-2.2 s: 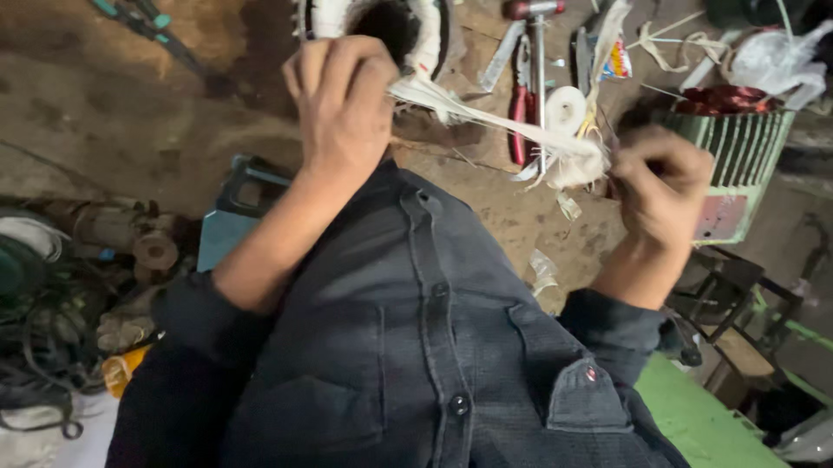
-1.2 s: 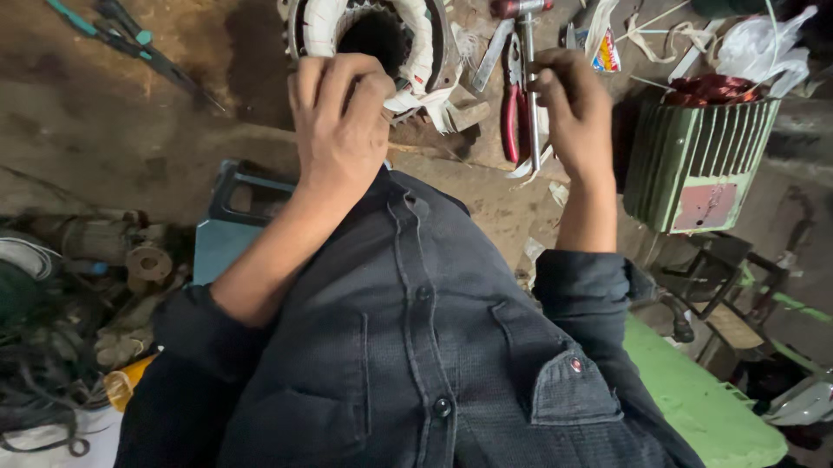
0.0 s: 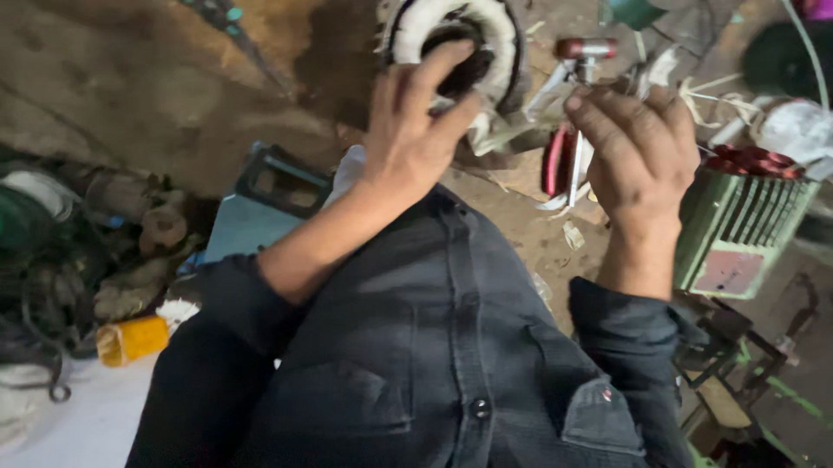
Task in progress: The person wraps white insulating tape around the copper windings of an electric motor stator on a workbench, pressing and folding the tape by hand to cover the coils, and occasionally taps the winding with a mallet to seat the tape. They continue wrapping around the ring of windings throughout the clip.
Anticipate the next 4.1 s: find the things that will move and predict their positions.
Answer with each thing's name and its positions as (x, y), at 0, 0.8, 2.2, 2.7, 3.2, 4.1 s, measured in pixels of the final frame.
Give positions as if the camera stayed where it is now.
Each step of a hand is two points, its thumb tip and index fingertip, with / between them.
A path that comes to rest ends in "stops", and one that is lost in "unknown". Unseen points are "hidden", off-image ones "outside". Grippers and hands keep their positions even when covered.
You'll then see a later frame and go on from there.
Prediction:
white cloth tape strip: (505, 131) (497, 125) (484, 117) (496, 95) (504, 132) (494, 138)
left hand: (454, 115)/(475, 99) (464, 120)/(474, 101) (460, 121)/(455, 95) (479, 77)/(462, 78) (484, 66)/(462, 73) (485, 111)/(462, 85)
right hand: (585, 104)/(577, 96) (528, 111)/(547, 107) (478, 72)/(462, 73) (476, 146)/(506, 121) (504, 170)/(495, 163) (511, 179)/(501, 196)

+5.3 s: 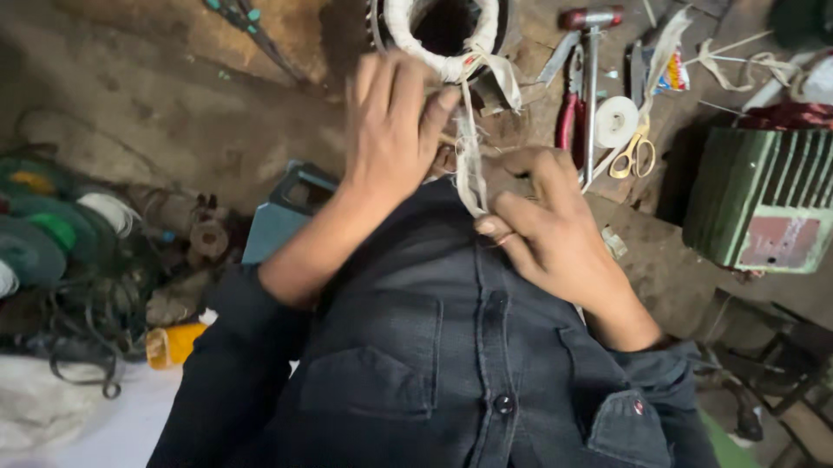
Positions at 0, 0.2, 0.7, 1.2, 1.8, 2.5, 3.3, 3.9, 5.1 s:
white cloth tape strip: (469, 149) (466, 168) (471, 74) (463, 77) (453, 80) (451, 91) (445, 95) (439, 84) (423, 35)
red-headed mallet with metal handle: (591, 85) (591, 85) (614, 66) (584, 32) outside (591, 94) (573, 100) stops
left hand: (460, 92)/(434, 80) (459, 111)/(454, 115) (470, 106)/(449, 94) (462, 90)/(440, 79) (442, 92)/(434, 100) (453, 44)/(435, 24) (422, 46)/(437, 45) (437, 24)/(449, 17) outside
right hand: (473, 230)/(493, 212) (502, 220)/(511, 203) (604, 72)/(614, 35) (618, 80)/(582, 31) (609, 18)/outside (591, 103)/(602, 76) (454, 111)/(467, 117) (447, 131)/(462, 124) (464, 105)/(486, 86)

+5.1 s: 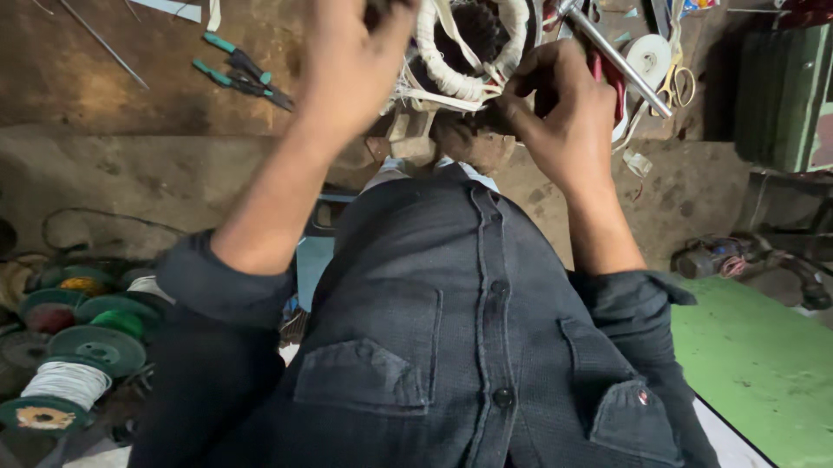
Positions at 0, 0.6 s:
white cloth tape strip: (456, 45) (489, 83)
left hand: (407, 17)/outside (502, 110)/(483, 96)
right hand: (509, 102)/(532, 76) (527, 85)/(534, 76)

